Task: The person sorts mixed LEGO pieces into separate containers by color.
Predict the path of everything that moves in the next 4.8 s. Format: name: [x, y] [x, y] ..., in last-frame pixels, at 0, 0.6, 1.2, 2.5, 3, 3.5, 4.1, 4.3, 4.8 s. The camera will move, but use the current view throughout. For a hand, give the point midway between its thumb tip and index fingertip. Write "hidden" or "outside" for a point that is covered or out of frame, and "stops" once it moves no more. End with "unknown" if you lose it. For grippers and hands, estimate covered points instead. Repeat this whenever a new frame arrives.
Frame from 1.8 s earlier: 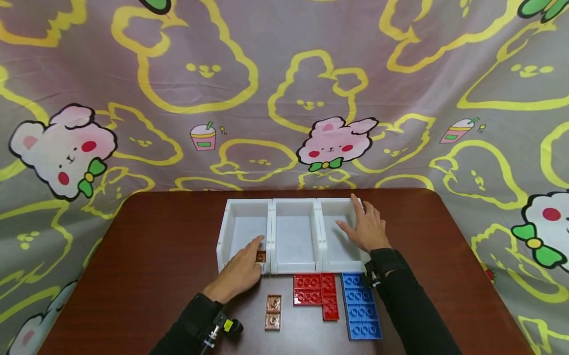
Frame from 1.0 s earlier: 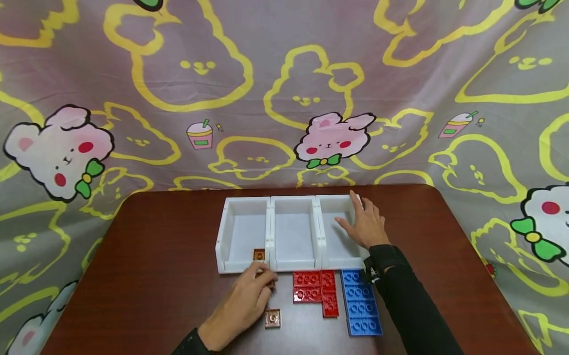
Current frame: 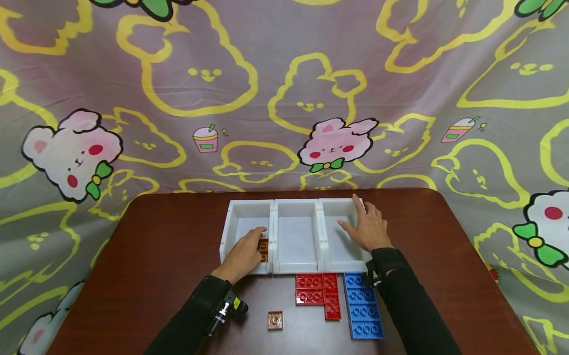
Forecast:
small brown square LEGO piece: [276, 320] [277, 322] [252, 238] hidden [262, 233] stops
left hand: [256, 239] [276, 320] [254, 247] [284, 241] unknown

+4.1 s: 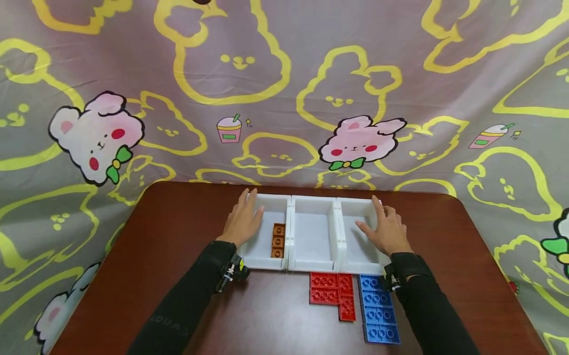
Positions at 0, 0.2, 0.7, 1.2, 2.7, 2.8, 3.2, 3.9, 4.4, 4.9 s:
red rectangular LEGO piece: [324, 280] [324, 280] [324, 280] [324, 280] [315, 285] [315, 285] [314, 287] [311, 258] [306, 249] [306, 255]
red rectangular LEGO piece: [324, 296] [324, 296] [324, 296] [324, 296] [324, 296] [319, 302] [310, 312] stops
right hand: [362, 210] [362, 209] [362, 209] [361, 210] [319, 283] [318, 282] [313, 284] [311, 259] [308, 245] [304, 254]

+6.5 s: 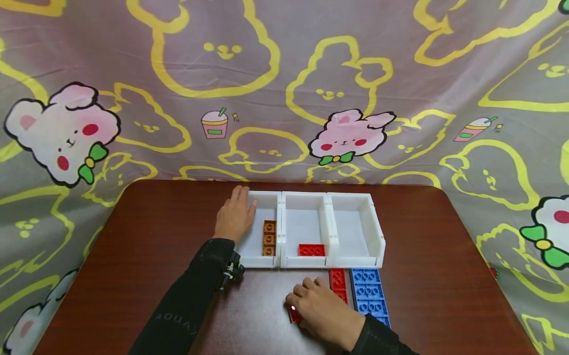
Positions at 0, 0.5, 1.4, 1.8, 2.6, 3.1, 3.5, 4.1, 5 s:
red rectangular LEGO piece: [295, 313] [297, 250] [304, 244] [310, 241] stops
red rectangular LEGO piece: [338, 279] [338, 279] [338, 279] [338, 279] [317, 270] [294, 246] [292, 249] stops
red rectangular LEGO piece: [340, 297] [340, 297] [340, 297] [340, 297] [340, 297] [340, 297] [340, 297] [340, 297] [319, 269]
right hand: [289, 314] [293, 252] [296, 241] [315, 253] [303, 278] [288, 244] [291, 238] [291, 245] [303, 267]

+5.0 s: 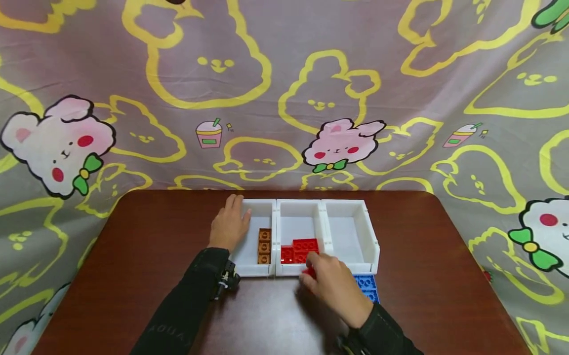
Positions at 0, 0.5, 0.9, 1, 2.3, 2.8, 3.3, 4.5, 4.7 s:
red rectangular LEGO piece: [309, 273] [289, 229] [286, 236] stops
right hand: [298, 273] [283, 226] [282, 235] [285, 235] [282, 231] [285, 229] [285, 230] [356, 278] [358, 277]

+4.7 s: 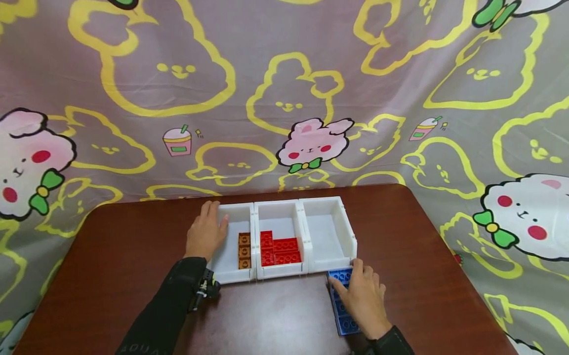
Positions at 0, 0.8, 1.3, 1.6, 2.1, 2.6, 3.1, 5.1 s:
blue rectangular LEGO piece: [340, 276] [342, 279] [342, 279] [350, 271] [329, 251] [320, 255] [331, 254] [331, 254]
blue rectangular LEGO piece: [338, 293] [342, 297] [341, 300] [343, 304] [343, 304] [343, 304] [335, 303] [323, 243]
right hand: [338, 272] [344, 294] [340, 297] [346, 286] [333, 258] [317, 254] [324, 289] [337, 336]

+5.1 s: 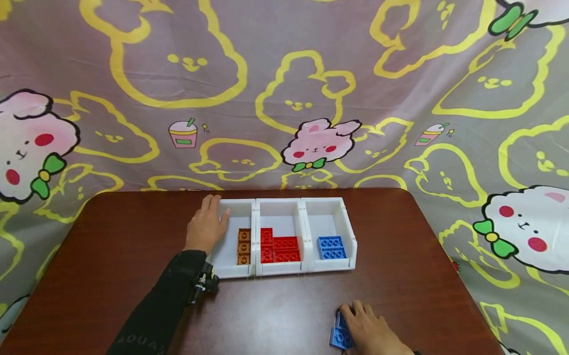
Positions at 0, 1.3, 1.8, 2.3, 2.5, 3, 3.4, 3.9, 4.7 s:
blue rectangular LEGO piece: [341, 319] [319, 230] [319, 234] [324, 233] stops
blue rectangular LEGO piece: [340, 338] [340, 338] [340, 338] [313, 321] [313, 297] [320, 218] [317, 224] [319, 222] [322, 222]
left hand: [218, 204] [218, 205] [219, 205] [218, 204] [218, 204] [219, 205] [219, 205] [219, 205] [240, 223]
right hand: [333, 336] [310, 231] [314, 233] [311, 324] [310, 295] [311, 217] [311, 226] [313, 229] [328, 199]

